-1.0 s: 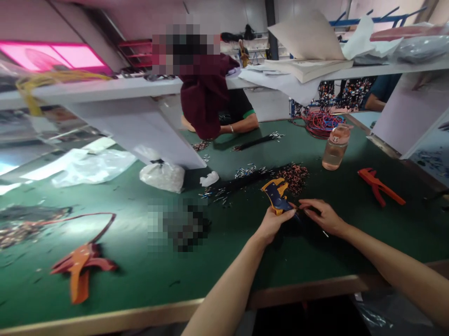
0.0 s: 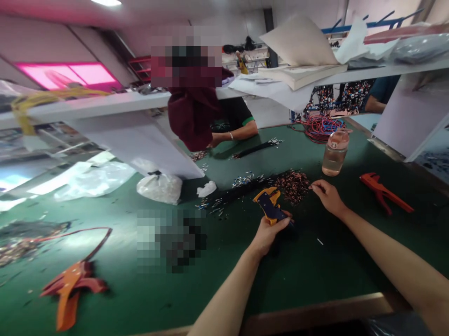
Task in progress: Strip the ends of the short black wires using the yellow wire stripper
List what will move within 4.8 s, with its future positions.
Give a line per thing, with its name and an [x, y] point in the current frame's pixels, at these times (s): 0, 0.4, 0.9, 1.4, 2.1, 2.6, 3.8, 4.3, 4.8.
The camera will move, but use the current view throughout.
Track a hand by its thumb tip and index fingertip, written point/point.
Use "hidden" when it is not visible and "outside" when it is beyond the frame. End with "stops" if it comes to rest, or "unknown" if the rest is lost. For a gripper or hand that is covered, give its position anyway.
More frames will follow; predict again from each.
short black wire: [307, 231] [306, 230] [307, 230] [307, 230] [308, 231] [308, 230] [308, 230] [302, 218] [302, 228]
left hand: [291, 219]/[289, 216] [289, 219]/[287, 215] [293, 220]/[289, 216] [291, 219]/[288, 215] [291, 219]/[289, 215] [291, 219]/[290, 215] [292, 219]/[290, 216] [285, 212]/[283, 210] [286, 215]/[284, 212]
right hand: [312, 185]/[309, 188] [318, 179]/[315, 179] [313, 189]/[315, 193] [315, 185]/[308, 180] [324, 192]/[319, 193] [314, 189]/[314, 192] [314, 193]/[315, 198] [314, 197]/[316, 201] [291, 208]/[286, 203]

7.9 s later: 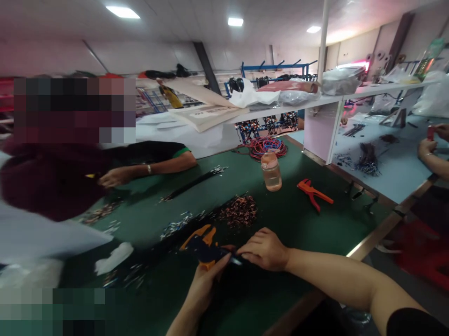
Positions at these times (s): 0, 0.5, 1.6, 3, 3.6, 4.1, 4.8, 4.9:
yellow and blue wire stripper: [203, 247] [205, 249] [219, 252] [226, 253] [226, 256] [203, 255] [215, 253] [216, 255]
short black wire: [234, 256] [244, 249] [271, 220] [258, 218] [257, 222] [265, 216] [256, 242] [255, 244]
left hand: [230, 255]/[229, 250] [232, 258]/[231, 252] [240, 267]/[240, 250] [242, 277]/[244, 267] [246, 269]/[243, 275] [227, 266]/[232, 258] [238, 268]/[239, 257] [239, 268]/[241, 257]
right hand: [239, 259]/[234, 255] [243, 253]/[238, 253] [258, 220]/[254, 225] [250, 219]/[252, 226] [249, 220]/[252, 226] [256, 215]/[257, 221] [239, 250]/[233, 253] [237, 252]/[231, 256]

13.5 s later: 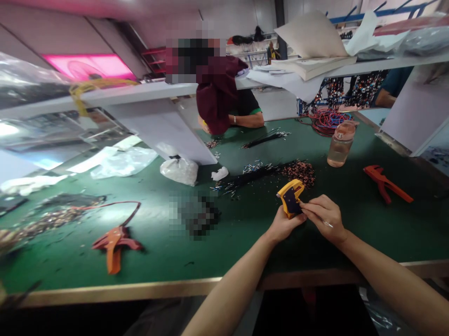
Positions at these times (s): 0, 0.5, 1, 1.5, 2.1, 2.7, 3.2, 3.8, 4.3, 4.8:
yellow and blue wire stripper: [291, 198] [291, 198] [289, 196] [294, 201] [296, 203] [297, 204] [287, 197] [281, 194] [279, 194] [284, 194]
short black wire: [315, 214] [315, 216] [319, 215] [332, 191] [326, 192] [325, 192] [331, 189] [317, 201] [313, 203] [324, 208]
left hand: [309, 217]/[304, 209] [304, 215]/[302, 215] [304, 209]/[295, 218] [310, 225]/[308, 222] [311, 227]/[308, 224] [315, 224]/[306, 229] [307, 215]/[304, 214] [302, 206]/[298, 206] [300, 205]/[296, 205] [306, 209]/[300, 207]
right hand: [304, 209]/[297, 208] [304, 211]/[295, 209] [305, 210]/[298, 210] [323, 187]/[316, 192] [320, 189]/[314, 195] [319, 190]/[313, 195] [320, 186]/[315, 192] [305, 200]/[302, 203] [303, 202]/[301, 206] [312, 202]/[308, 203]

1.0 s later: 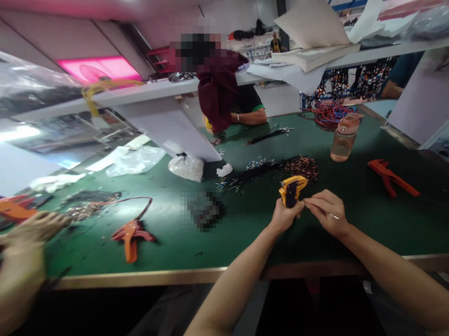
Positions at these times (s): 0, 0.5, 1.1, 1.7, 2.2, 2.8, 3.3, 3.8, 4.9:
yellow and blue wire stripper: [292, 191] [297, 196] [299, 198] [300, 199] [290, 191] [283, 189] [282, 189] [287, 189] [293, 194]
short black wire: [321, 209] [335, 185] [328, 186] [328, 186] [333, 184] [320, 195] [315, 198] [326, 202] [313, 212]
left hand: [306, 204]/[297, 213] [312, 219]/[310, 217] [313, 220]/[310, 219] [317, 218]/[309, 223] [309, 209]/[307, 209] [304, 201]/[300, 201] [302, 199]/[299, 200] [308, 204]/[303, 202] [308, 209]/[301, 213]
right hand: [308, 204]/[300, 204] [325, 182]/[319, 187] [322, 184]/[316, 190] [321, 184]/[315, 190] [323, 181]/[318, 187] [307, 195]/[304, 198] [306, 197]/[304, 200] [314, 196]/[310, 198] [305, 205]/[302, 206]

